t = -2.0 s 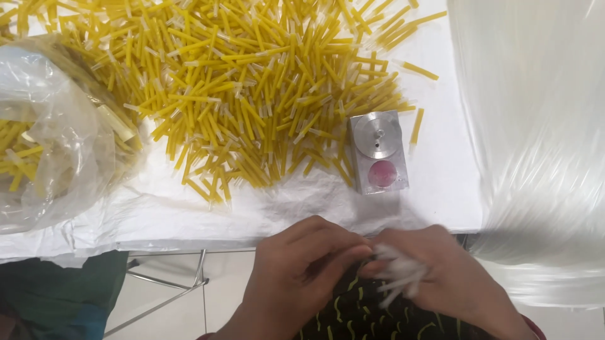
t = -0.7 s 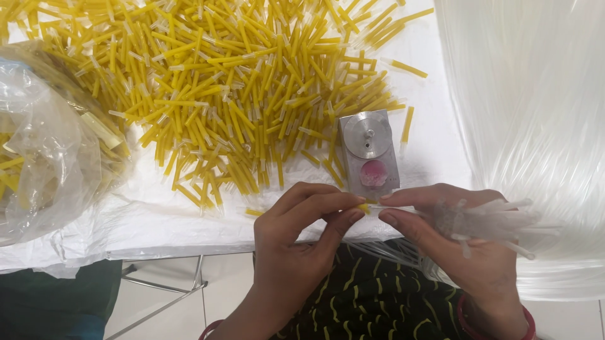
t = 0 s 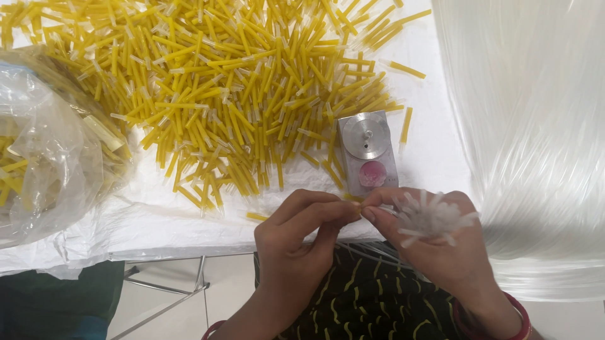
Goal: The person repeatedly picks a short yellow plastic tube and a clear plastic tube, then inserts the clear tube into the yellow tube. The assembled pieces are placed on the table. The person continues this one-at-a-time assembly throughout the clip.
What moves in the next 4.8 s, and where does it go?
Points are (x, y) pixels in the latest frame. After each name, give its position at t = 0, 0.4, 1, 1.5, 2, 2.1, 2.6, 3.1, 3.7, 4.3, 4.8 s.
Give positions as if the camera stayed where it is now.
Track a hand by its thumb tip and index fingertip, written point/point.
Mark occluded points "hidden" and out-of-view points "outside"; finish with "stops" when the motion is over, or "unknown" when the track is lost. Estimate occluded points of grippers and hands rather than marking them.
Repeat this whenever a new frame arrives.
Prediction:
bundle of clear plastic tubes: (430, 218) (444, 225) (465, 225) (475, 226) (455, 202) (464, 221) (471, 236) (421, 221) (479, 200) (386, 247) (450, 191)
short yellow tube: (359, 211) (366, 227) (346, 295) (339, 261) (338, 256) (340, 278) (330, 276) (313, 279) (291, 271) hidden hidden
short yellow tube: (354, 198) (354, 198) (354, 198) (353, 204) (348, 198) (348, 206) (356, 209) (366, 209) hidden hidden hidden
left hand: (342, 215)/(351, 204) (349, 227)/(360, 216) (328, 273)/(331, 257) (337, 212)/(338, 194) (326, 209)/(328, 195) (347, 211)/(338, 194) (353, 212)/(354, 196) (353, 213)/(358, 202) (290, 270)/(291, 266) (344, 246)/(348, 237) (317, 181)/(326, 171)
right hand: (369, 214)/(369, 207) (379, 241)/(371, 239) (426, 203)/(417, 205) (411, 227)/(403, 215) (400, 199)/(399, 188) (396, 206)/(393, 190) (390, 219)/(394, 201) (377, 214)/(374, 202) (424, 207)/(402, 205) (377, 266)/(360, 178) (405, 190)/(408, 175)

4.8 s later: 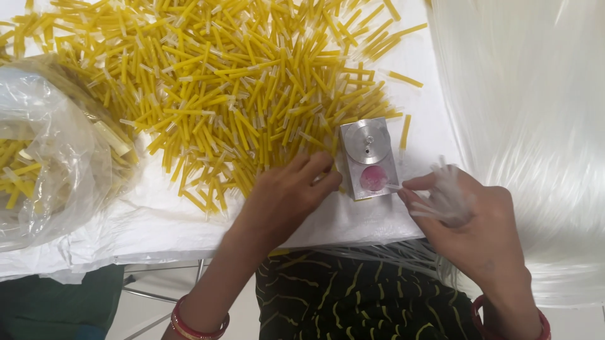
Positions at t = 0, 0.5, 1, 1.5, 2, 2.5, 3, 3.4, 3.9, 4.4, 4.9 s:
bundle of clear plastic tubes: (449, 198) (463, 223) (430, 224) (434, 212) (485, 193) (468, 214) (417, 185) (452, 217) (442, 226) (437, 207) (392, 248)
short yellow tube: (338, 182) (358, 198) (366, 207) (366, 215) hidden hidden hidden hidden hidden hidden hidden
short yellow tube: hidden hidden hidden hidden hidden hidden (332, 168) (363, 196) (368, 204) (371, 214) hidden
left hand: (320, 189)/(329, 179) (347, 202)/(355, 190) (354, 213)/(359, 199) (346, 216)/(361, 206) (304, 262)/(316, 263) (350, 200)/(354, 194) (328, 179)/(329, 157) (357, 201)/(356, 188) (357, 209)/(358, 196) (356, 218)/(366, 212) (360, 240)/(362, 227)
right hand: (406, 197)/(408, 182) (395, 206)/(393, 189) (377, 215)/(375, 200) (379, 216)/(370, 221) (395, 212)/(386, 199) (404, 226)/(401, 218) (400, 197)/(407, 183) (390, 206)/(387, 195) (392, 216)/(384, 194) (384, 214)/(373, 214) (382, 260)/(363, 229)

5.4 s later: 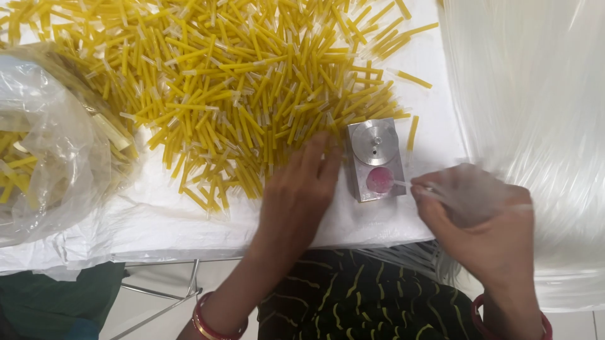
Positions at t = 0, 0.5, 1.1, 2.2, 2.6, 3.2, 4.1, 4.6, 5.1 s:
bundle of clear plastic tubes: (471, 195) (478, 213) (424, 203) (484, 208) (457, 187) (457, 224) (439, 203) (436, 212) (431, 225)
short yellow tube: (332, 164) (332, 164) (332, 164) (332, 162) (329, 162) (369, 195) (372, 204) (374, 217) hidden
left hand: (322, 170)/(330, 147) (362, 198)/(357, 184) (354, 206)/(365, 193) (321, 188)/(338, 173) (322, 168)/(324, 163) (362, 203)/(361, 186) (353, 209)/(363, 196) (356, 225)/(370, 215) (358, 222)/(373, 211)
right hand: (418, 189)/(419, 180) (401, 206)/(398, 191) (385, 211)/(377, 201) (415, 209)/(411, 205) (413, 195)/(416, 186) (390, 205)/(391, 192) (385, 208)/(373, 205) (383, 220)/(372, 224) (388, 238)/(376, 203)

